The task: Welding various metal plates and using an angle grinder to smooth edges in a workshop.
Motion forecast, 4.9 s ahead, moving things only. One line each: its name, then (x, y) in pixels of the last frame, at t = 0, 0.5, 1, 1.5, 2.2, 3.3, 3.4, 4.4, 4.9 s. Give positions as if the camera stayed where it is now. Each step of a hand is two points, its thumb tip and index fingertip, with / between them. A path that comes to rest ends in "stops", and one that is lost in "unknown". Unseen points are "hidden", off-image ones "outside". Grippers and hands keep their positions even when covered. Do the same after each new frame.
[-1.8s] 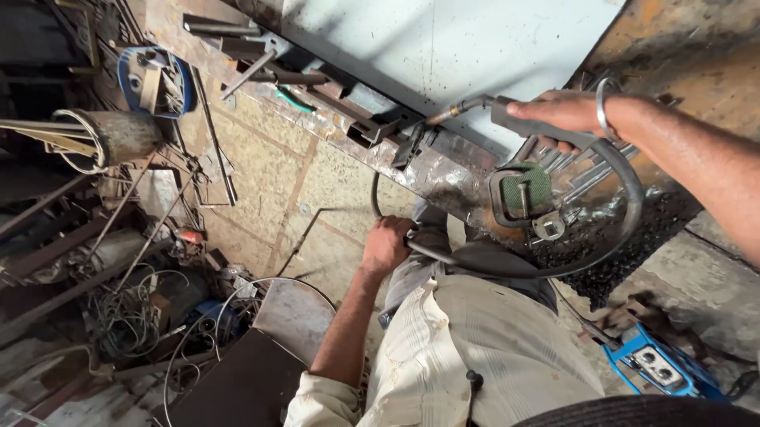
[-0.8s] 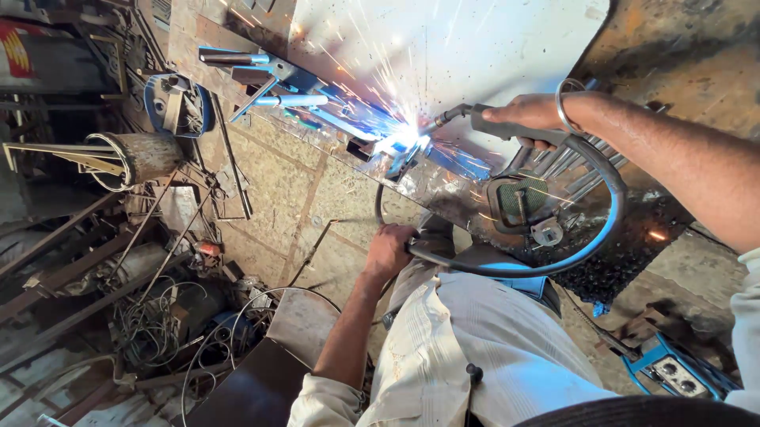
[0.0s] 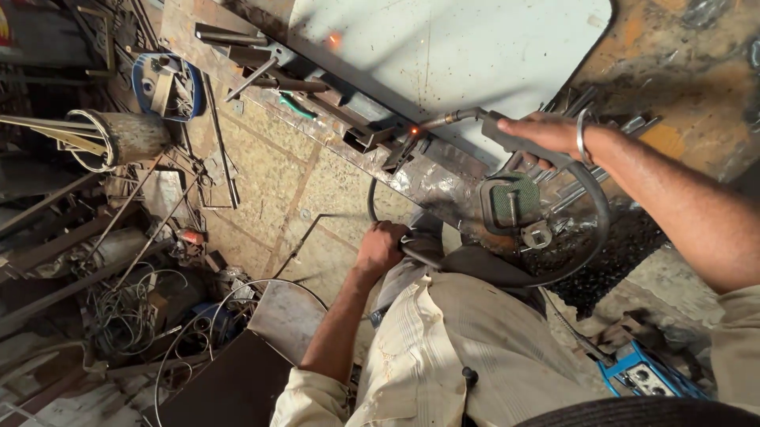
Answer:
left hand: (406, 243)/(406, 235) (411, 241)/(408, 234) (411, 242)/(409, 236) (417, 241)/(413, 229) (416, 240)/(410, 226) (403, 238)/(406, 230) (394, 235)/(404, 230) (408, 236)/(401, 227) (394, 232)/(388, 221)
right hand: (502, 126)/(517, 152) (496, 127)/(507, 145) (494, 125)/(509, 150) (494, 126)/(510, 154) (498, 125)/(510, 150) (504, 130)/(510, 154) (505, 130)/(510, 155) (506, 138)/(512, 163) (506, 145)/(506, 166)

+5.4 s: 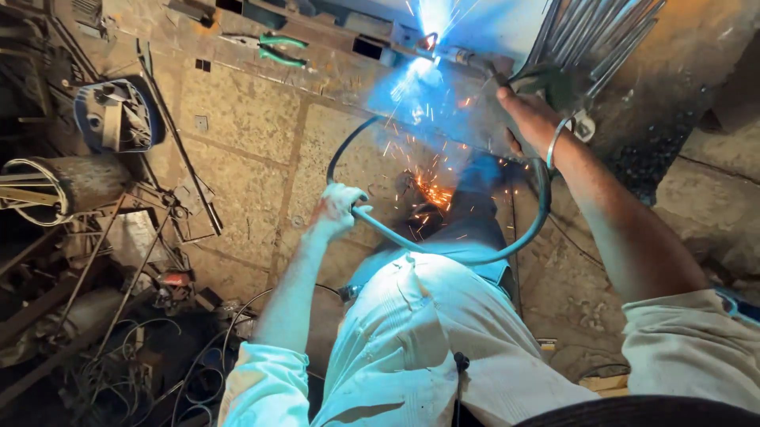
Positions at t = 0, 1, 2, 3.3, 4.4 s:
MIG welding torch with black cable: (500, 90) (502, 90) (495, 87) (606, 127) (508, 127)
left hand: (370, 208)/(362, 201) (345, 208)/(337, 201) (346, 204)/(338, 199) (391, 147)/(389, 139) (500, 108)/(488, 101)
right hand: (503, 93)/(504, 123) (504, 84)/(499, 109) (498, 84)/(497, 110) (631, 136)/(580, 123) (494, 150)/(513, 148)

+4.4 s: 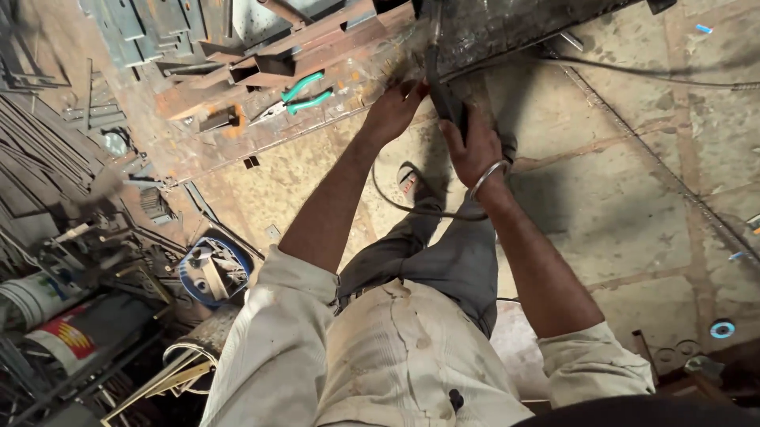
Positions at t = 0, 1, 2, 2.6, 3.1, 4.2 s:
MIG welding torch with black cable: (442, 93) (437, 66) (437, 86) stops
left hand: (425, 83)/(417, 83) (419, 66)/(413, 60) (421, 88)/(431, 89) (425, 86)/(420, 88) (422, 82)/(418, 86) (423, 86)/(424, 91)
right hand: (443, 120)/(462, 105) (436, 90)/(460, 78) (437, 116)/(459, 103) (442, 112)/(458, 111) (439, 106)/(457, 102) (442, 106)/(457, 103)

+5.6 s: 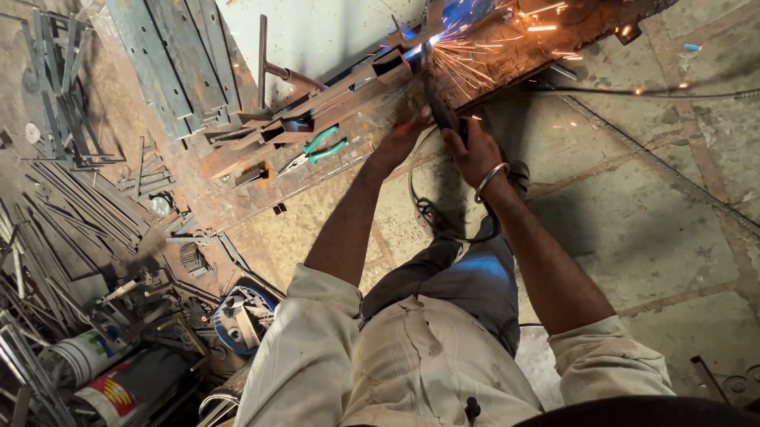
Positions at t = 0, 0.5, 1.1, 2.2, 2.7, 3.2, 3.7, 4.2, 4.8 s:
MIG welding torch with black cable: (439, 107) (488, 97) (477, 88) (486, 89) (643, 120) outside (645, 65) (377, 106) (330, 112)
short flat metal plate: (249, 176) (249, 176) (249, 176) (249, 176) (249, 176) (249, 176) (249, 176) (263, 192) (217, 149)
left hand: (426, 111)/(427, 121) (461, 117)/(432, 122) (467, 120)/(428, 121) (466, 125)/(432, 123) (457, 140)/(430, 127) (354, 175)/(346, 169) (311, 185)/(301, 184) (302, 192)/(291, 176) (244, 160)/(243, 161)
right hand: (445, 130)/(457, 125) (487, 115)/(490, 127) (480, 110)/(480, 128) (487, 106)/(486, 125) (651, 133)/(625, 134) outside (721, 61)/(636, 30) (395, 132)/(403, 110) (346, 139)/(356, 138)

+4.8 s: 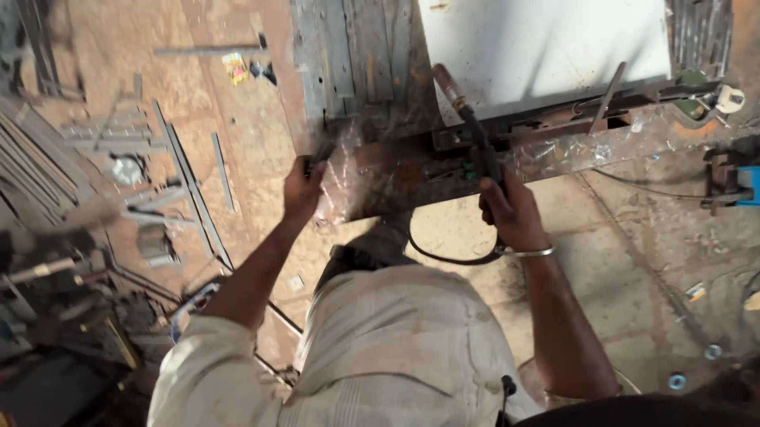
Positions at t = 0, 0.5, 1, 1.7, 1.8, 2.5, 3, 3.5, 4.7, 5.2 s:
MIG welding torch with black cable: (483, 154) (435, 111) (404, 123) (429, 87) (454, 86) (457, 92) (464, 76) (457, 53) stops
short flat metal plate: (321, 154) (296, 120) (230, 74) (256, 40) (245, 39) (212, 46) (247, 33) (383, 65) (442, 183) (457, 164)
left hand: (325, 166)/(317, 165) (300, 133)/(300, 135) (250, 100)/(252, 107) (253, 61)/(257, 68) (244, 53)/(245, 63) (205, 58)/(207, 69) (245, 48)/(246, 56) (368, 89)/(372, 78) (421, 157)/(431, 132) (432, 149)/(432, 141)
right hand: (483, 182)/(481, 180) (426, 127)/(444, 110) (389, 142)/(417, 135) (415, 84)/(424, 93) (453, 101)/(466, 102) (452, 100)/(464, 96) (463, 94)/(495, 62) (367, 175)/(383, 175) (435, 202)/(438, 201) (452, 187)/(454, 190)

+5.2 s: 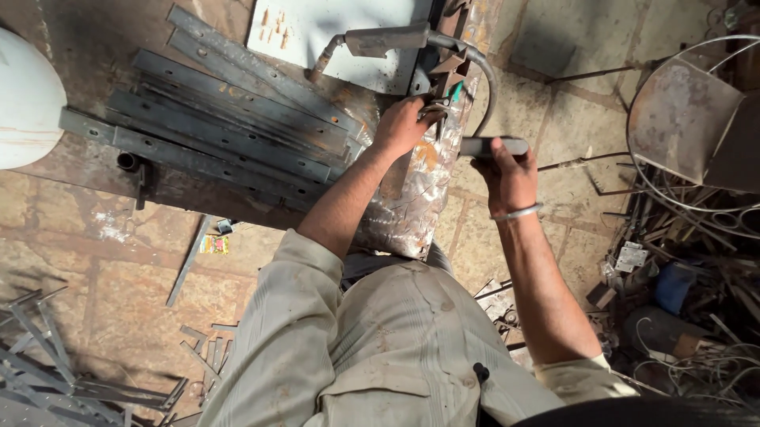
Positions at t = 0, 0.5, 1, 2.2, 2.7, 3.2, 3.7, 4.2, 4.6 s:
MIG welding torch with black cable: (382, 42) (382, 42) (382, 42) (375, 2) (567, 139) (497, 160) (468, 131) (461, 128) (455, 126)
short flat metal plate: (493, 147) (473, 106) (452, 95) hidden hidden hidden hidden hidden hidden
left hand: (438, 117)/(429, 107) (439, 122)/(426, 106) (440, 121)/(426, 101) (427, 118)/(412, 106) (408, 101)/(395, 87) (462, 57)/(451, 25) (467, 44)/(447, 28) stops
right hand: (497, 142)/(500, 139) (481, 103)/(486, 103) (460, 89)/(480, 83) (413, 31)/(422, 4) (533, 147)/(535, 122) (494, 163)/(480, 165) (474, 130)/(450, 148) (470, 124)/(443, 145) (462, 125)/(439, 144)

